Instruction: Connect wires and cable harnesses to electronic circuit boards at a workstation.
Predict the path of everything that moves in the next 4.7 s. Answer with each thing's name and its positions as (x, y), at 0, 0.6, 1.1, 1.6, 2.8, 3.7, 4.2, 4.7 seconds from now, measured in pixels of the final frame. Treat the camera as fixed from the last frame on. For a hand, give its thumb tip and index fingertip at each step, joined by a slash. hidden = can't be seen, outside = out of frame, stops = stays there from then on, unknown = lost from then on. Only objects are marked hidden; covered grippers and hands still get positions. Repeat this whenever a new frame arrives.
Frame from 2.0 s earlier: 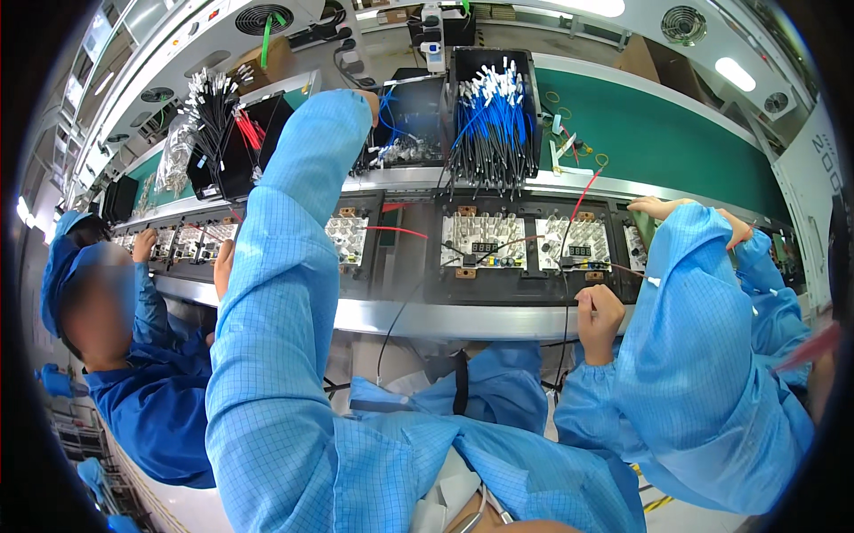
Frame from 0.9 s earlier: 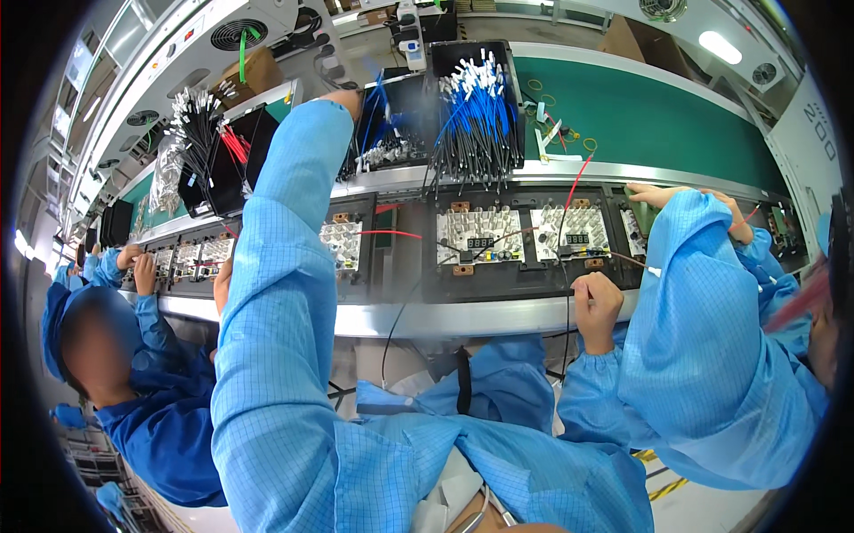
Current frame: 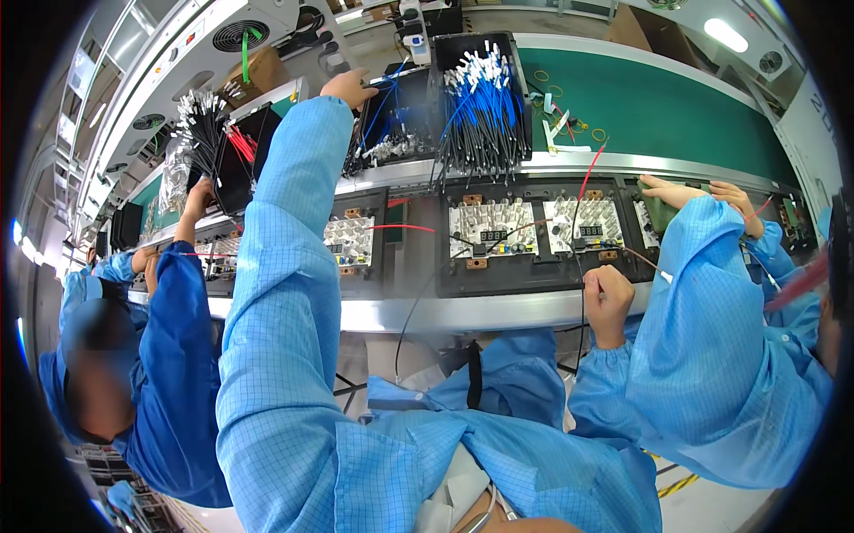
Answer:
blue and black branched wire harness: (387, 83) (385, 62) (384, 40) (336, 62) (244, 67) (546, 320) (496, 194) (459, 176)
blue and black branched wire harness: hidden hidden hidden (392, 84) (383, 77) (681, 306) (602, 435) (616, 419)
left hand: (373, 90)/(368, 76) (371, 73)/(377, 69) (368, 54)/(377, 50) (349, 28)/(372, 13) (250, 76)/(266, 71) (474, 193)/(475, 164) (473, 201)/(473, 193) (466, 213)/(468, 206)

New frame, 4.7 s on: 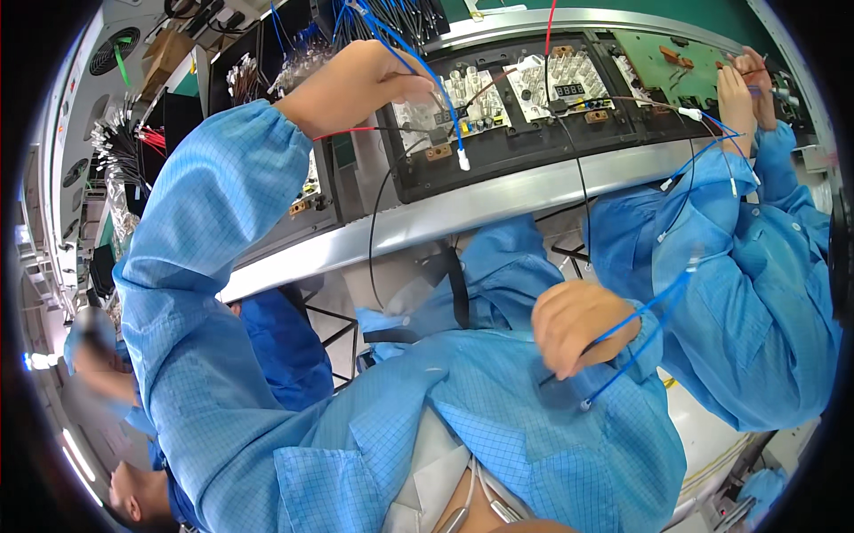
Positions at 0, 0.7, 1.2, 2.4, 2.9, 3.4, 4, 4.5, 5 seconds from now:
blue and black branched wire harness: (407, 48) (428, 79) (432, 93) (428, 116) stops
blue and black branched wire harness: (647, 309) (701, 233) (703, 205) (640, 76) (620, 65) (632, 81) stops
left hand: (426, 90)/(428, 86) (438, 108)/(449, 103) (444, 115)/(451, 113) (326, 63)/(317, 72) (272, 30)/(257, 39) (303, 26)/(304, 33) (366, 20)/(343, 25) outside/(348, 4) outside
right hand: (566, 381)/(562, 372) (622, 293)/(628, 278) (634, 243)/(633, 242) (593, 83)/(586, 85) (593, 87)/(587, 87) (627, 129)/(621, 118) (631, 139)/(622, 135) (627, 141)/(617, 134) (625, 136)/(615, 130)

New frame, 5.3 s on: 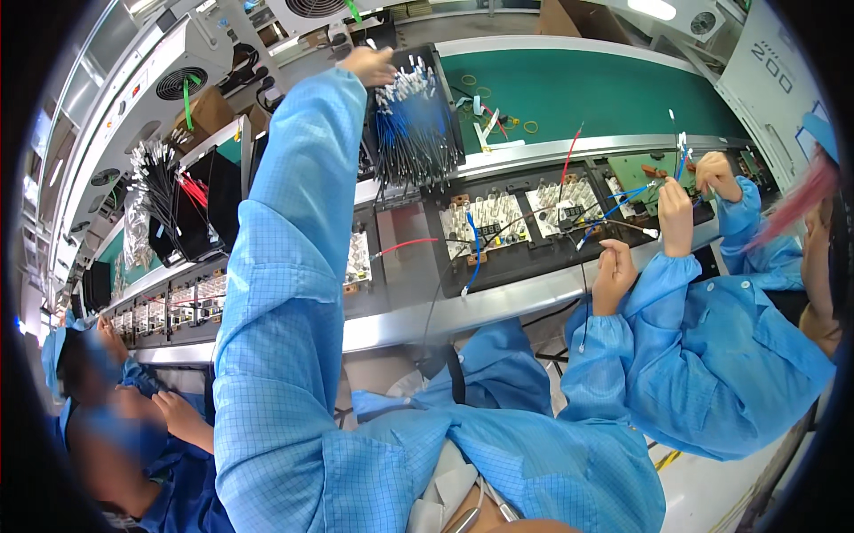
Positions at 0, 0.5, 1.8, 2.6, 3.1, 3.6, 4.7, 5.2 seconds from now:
blue wire with white connector: hidden hidden (354, 40) (597, 378) (661, 241) (643, 218) (626, 208) (621, 200)
blue wire with white connector: hidden hidden (371, 35) (575, 388) (468, 321) (446, 329) (434, 342) (437, 344)
left hand: (389, 50)/(384, 60) (422, 116)/(397, 119) (377, 58)/(376, 45) (539, 349)/(549, 337) (509, 293)/(512, 288) (487, 299)/(492, 299) (483, 313)/(489, 312) (483, 318)/(491, 310)
right hand: (609, 248)/(603, 242) (609, 250)/(603, 242) (619, 302)/(609, 301) (531, 346)/(535, 331) (625, 227)/(619, 229) (607, 218)/(604, 218) (598, 220)/(596, 222) (593, 218)/(595, 217)

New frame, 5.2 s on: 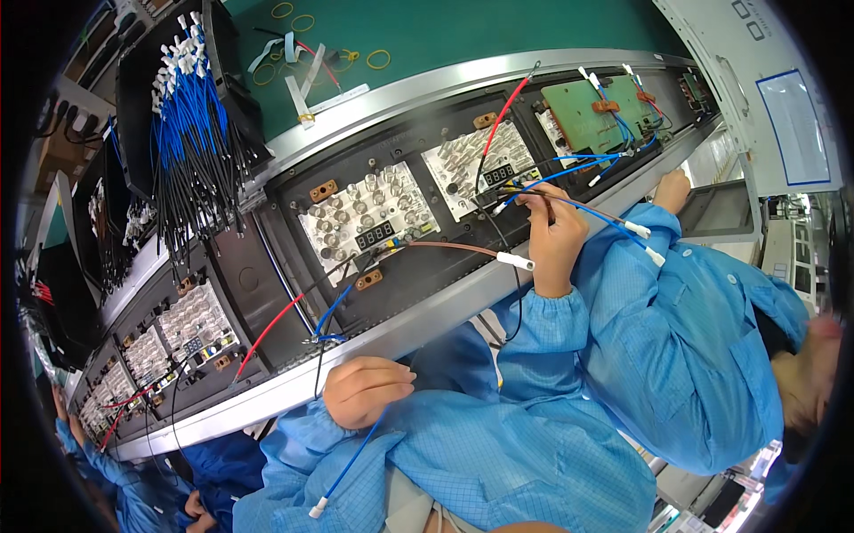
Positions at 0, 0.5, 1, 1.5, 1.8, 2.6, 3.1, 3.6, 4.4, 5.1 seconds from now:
blue wire with white connector: (591, 211) (589, 212) (607, 253) (607, 253) (607, 253) (607, 253) (607, 253) (607, 253) (607, 253) hidden
blue wire with white connector: (359, 449) (357, 443) (317, 386) (472, 416) (502, 424) (522, 277) (505, 270) (483, 270) (543, 249) hidden
left hand: (399, 386)/(406, 383) (396, 382)/(404, 381) (378, 365)/(387, 367) (413, 381)/(419, 375) (414, 408)/(421, 393) (430, 379)/(424, 344) (418, 366)/(412, 326) unknown
right hand: (527, 194)/(529, 191) (525, 187)/(522, 190) (546, 243)/(546, 230) (432, 392)/(418, 367) (447, 403)/(432, 380) (450, 249)/(439, 244) (433, 244)/(425, 240) (426, 239)/(420, 236) (484, 289)/(504, 266) unknown

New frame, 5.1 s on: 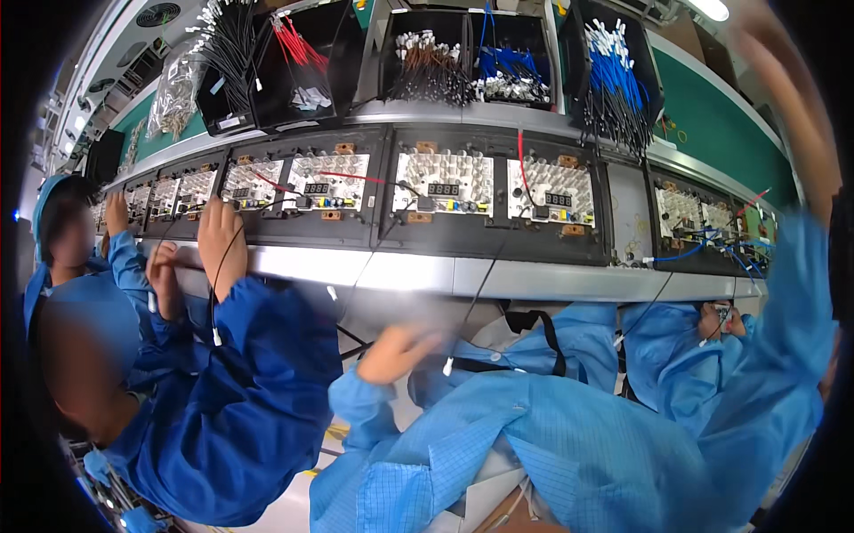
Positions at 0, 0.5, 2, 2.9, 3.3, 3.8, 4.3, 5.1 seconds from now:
brown wire with white connector: hidden hidden (452, 28) (426, 31) (401, 16) (408, 30) (454, 70) (605, 272)
brown wire with white connector: hidden hidden hidden hidden hidden (420, 42) (463, 74) (610, 233)
left hand: (438, 338)/(445, 329) (461, 281)/(463, 270) (441, 258)/(443, 254) (442, 267)/(440, 265) (436, 268)/(434, 264) (434, 267)/(434, 264) (414, 285)/(427, 285) (534, 337)/(523, 311)

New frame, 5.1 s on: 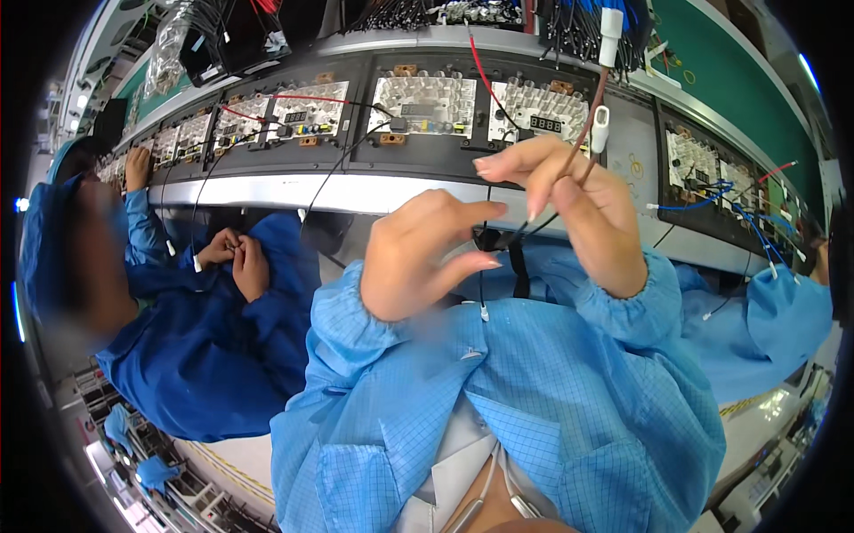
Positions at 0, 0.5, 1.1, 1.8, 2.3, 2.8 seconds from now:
brown wire with white connector: (576, 184) (332, 141) (351, 110) (389, 105) (376, 108) (374, 114)
brown wire with white connector: (583, 133) (665, 216) (628, 246) (680, 191) (612, 127) (577, 123)
left hand: (496, 264)/(484, 230) (397, 136)/(403, 130) (391, 123)/(398, 119) (393, 119)/(404, 114) (384, 118)/(395, 113) (391, 115)/(400, 111)
right hand: (565, 181)/(537, 219) (696, 211)/(634, 212) (650, 234)/(601, 258) (648, 176)/(645, 175) (583, 121)/(583, 115) (570, 118)/(575, 120)

